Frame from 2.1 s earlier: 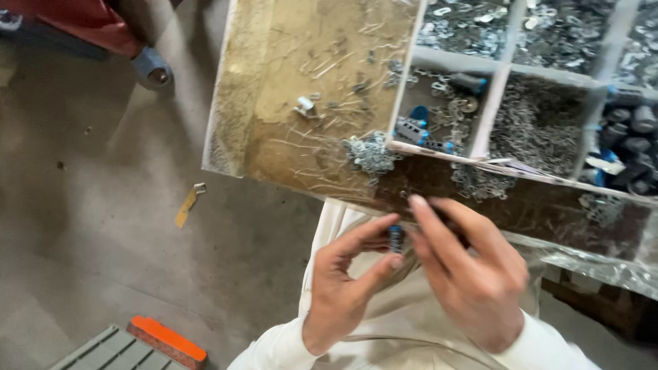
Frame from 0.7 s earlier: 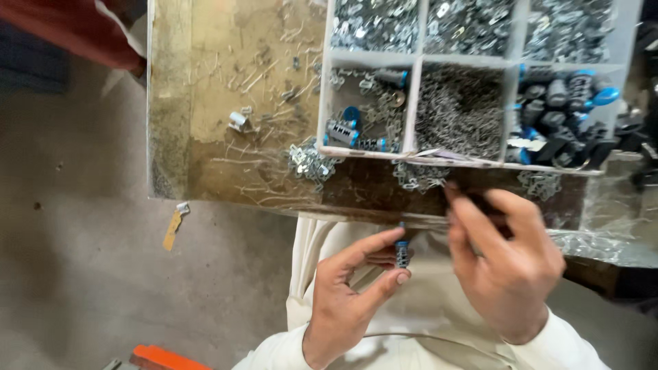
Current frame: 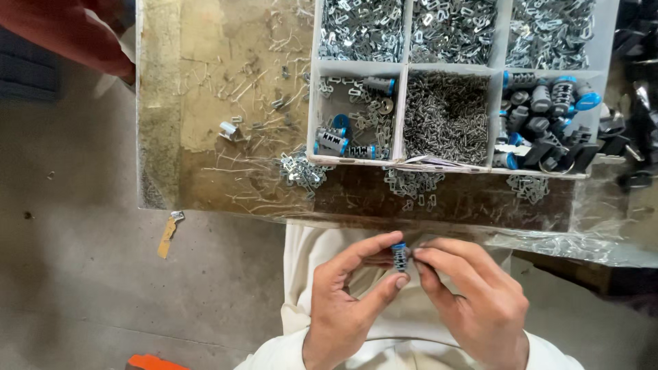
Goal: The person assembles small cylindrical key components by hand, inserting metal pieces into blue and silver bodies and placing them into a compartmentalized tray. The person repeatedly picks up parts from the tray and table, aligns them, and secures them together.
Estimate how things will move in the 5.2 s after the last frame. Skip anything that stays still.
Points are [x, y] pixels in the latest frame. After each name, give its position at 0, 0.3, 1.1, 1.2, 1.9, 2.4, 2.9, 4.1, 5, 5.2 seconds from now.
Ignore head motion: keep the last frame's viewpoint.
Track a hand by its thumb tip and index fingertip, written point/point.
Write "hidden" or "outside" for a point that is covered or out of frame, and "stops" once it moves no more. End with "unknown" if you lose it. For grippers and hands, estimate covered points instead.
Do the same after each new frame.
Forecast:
blue-capped lock cylinder: [400, 258] [405, 262] [332, 241] [326, 241] [333, 237] [383, 255] [399, 260] [419, 266] [422, 263] [426, 267]
left hand: [406, 281]/[397, 236] [410, 285]/[403, 238] [340, 261]/[329, 221] [334, 261]/[321, 221] [341, 256]/[328, 219] [389, 277]/[379, 235] [403, 285]/[395, 237] [425, 290]/[416, 246] [422, 288]/[422, 240] [416, 280]/[426, 245]
right hand: [426, 263]/[430, 247] [427, 267]/[434, 256] [338, 214]/[322, 177] [342, 213]/[322, 177] [364, 233]/[358, 215] [399, 263]/[403, 248] [428, 269]/[432, 257] [500, 246]/[512, 224] [442, 273]/[442, 253] [439, 273]/[444, 250]

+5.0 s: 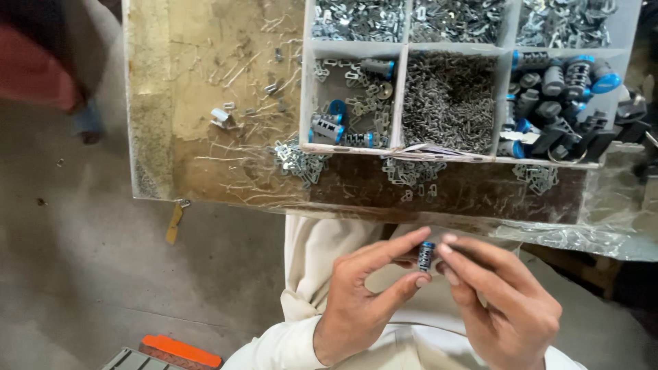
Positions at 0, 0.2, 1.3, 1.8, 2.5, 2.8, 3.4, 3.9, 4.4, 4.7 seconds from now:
blue-capped lock cylinder: [426, 256] [429, 259] [408, 272] hidden hidden hidden hidden hidden hidden hidden
black-headed keys on a ring: [560, 141] [560, 141] [478, 266] [427, 333] hidden hidden hidden hidden hidden hidden
left hand: [425, 282]/[425, 231] [419, 274]/[429, 237] [415, 288]/[410, 262] [380, 272]/[372, 238] outside/[454, 349] [399, 286]/[396, 268] [394, 278]/[392, 263] [138, 78]/[112, 49] [189, 83]/[161, 58] [189, 83]/[166, 57]
right hand: [447, 265]/[446, 245] [443, 265]/[449, 241] [478, 263]/[473, 246] [417, 333]/[409, 310] [480, 271]/[472, 235] [431, 279]/[424, 251] [390, 293]/[380, 272] [392, 296]/[384, 272] [387, 302]/[382, 278] [384, 305]/[378, 278]

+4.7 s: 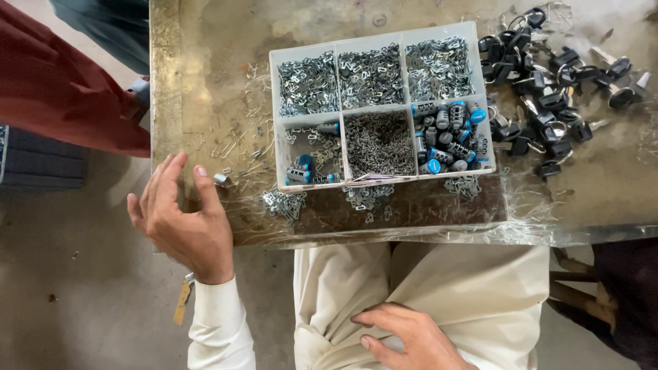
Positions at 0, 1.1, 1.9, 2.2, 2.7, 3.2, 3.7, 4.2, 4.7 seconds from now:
blue-capped lock cylinder: [329, 128] [329, 128] [329, 128] [341, 171] [364, 252] [384, 122] [389, 140] [386, 145] [385, 148]
left hand: [198, 170]/[184, 156] [186, 170]/[182, 163] [186, 173]/[179, 162] [203, 204]/[189, 185] [361, 275]/[374, 233] [374, 140]/[381, 97] [376, 157]/[387, 116] stops
right hand: [367, 343]/[360, 319] [368, 341]/[358, 319] [341, 159]/[339, 137] [323, 138]/[324, 129] [373, 273]/[371, 235] [400, 155]/[395, 131] [409, 154]/[408, 133] [411, 161]/[412, 143] [410, 164]/[409, 148]

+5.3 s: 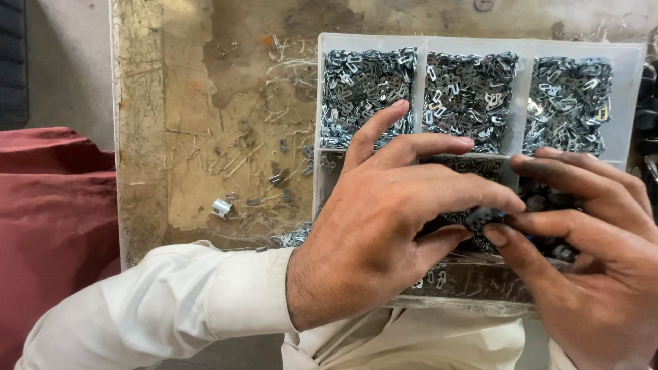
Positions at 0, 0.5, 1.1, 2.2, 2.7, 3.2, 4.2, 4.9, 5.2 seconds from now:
blue-capped lock cylinder: [483, 218] [486, 209] [481, 211] [480, 216] [484, 215] [487, 220] [490, 215] [500, 200] outside
left hand: [474, 243]/[517, 201] [469, 242]/[507, 191] [467, 244]/[504, 190] [461, 248]/[501, 194] [469, 254]/[501, 196] [477, 258]/[502, 197] [481, 253]/[503, 190] [500, 233]/[531, 166] outside
right hand: [495, 235]/[511, 216] [502, 231]/[510, 216] [500, 231]/[510, 220] [493, 232]/[505, 221] [503, 228]/[519, 233] [497, 215]/[519, 220] [502, 218]/[518, 221] [565, 238]/[573, 220] outside

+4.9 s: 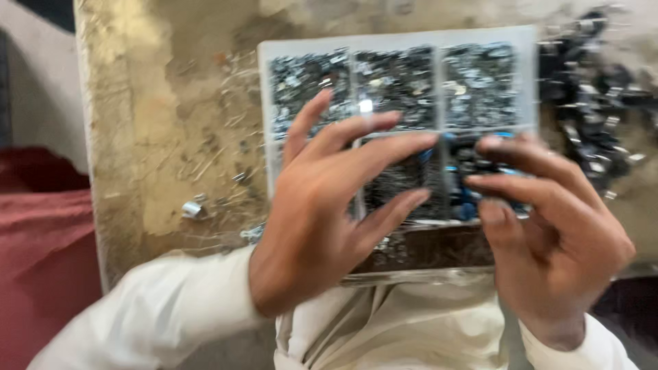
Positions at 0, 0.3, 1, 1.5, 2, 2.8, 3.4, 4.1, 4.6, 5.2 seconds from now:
blue-capped lock cylinder: [422, 170] [456, 347] [424, 341] [424, 342] [358, 306] [322, 301] [399, 315] [409, 312] [407, 307] [409, 305]
black-headed keys on a ring: hidden hidden outside [498, 203] [493, 218] stops
left hand: [426, 198]/[434, 136] outside/[463, 317] [425, 369]/[420, 318] [427, 369]/[422, 320] [365, 331]/[354, 287] [334, 320]/[317, 278] [402, 340]/[396, 290] [413, 339]/[410, 290] [412, 334]/[403, 287] [416, 331]/[405, 287]
right hand: [488, 199]/[496, 185] [617, 166]/[657, 127] outside [499, 208]/[511, 189] [395, 310]/[388, 289] [345, 314]/[352, 296] [411, 314]/[418, 302] [423, 308]/[424, 293] [477, 259]/[485, 242] [432, 308]/[436, 292]

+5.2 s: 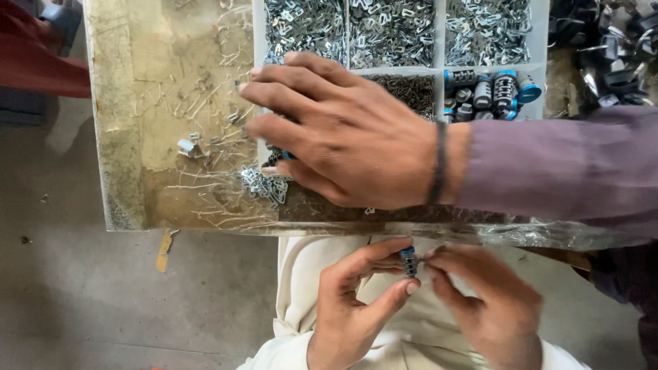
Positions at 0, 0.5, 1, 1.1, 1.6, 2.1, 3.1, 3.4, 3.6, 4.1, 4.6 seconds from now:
blue-capped lock cylinder: [409, 262] [406, 268] [408, 270] [408, 271] [407, 269] [414, 268] [407, 271] [404, 271] [404, 272] [380, 258] [395, 268]
left hand: [415, 288]/[407, 245] [410, 293]/[403, 246] [411, 296]/[406, 246] [410, 296]/[407, 246] [411, 294]/[403, 245] [419, 293]/[414, 248] [411, 295]/[405, 247] [406, 296]/[403, 247] [404, 296]/[402, 249] [385, 282]/[378, 239] [397, 295]/[392, 251]
right hand: [437, 272]/[442, 255] [425, 272]/[431, 256] [424, 275]/[431, 261] [422, 273]/[429, 259] [425, 279]/[423, 261] [494, 223]/[499, 210] [428, 279]/[435, 268] [420, 280]/[425, 268] [420, 277]/[420, 264] [408, 235]/[411, 220] [415, 274]/[423, 256]

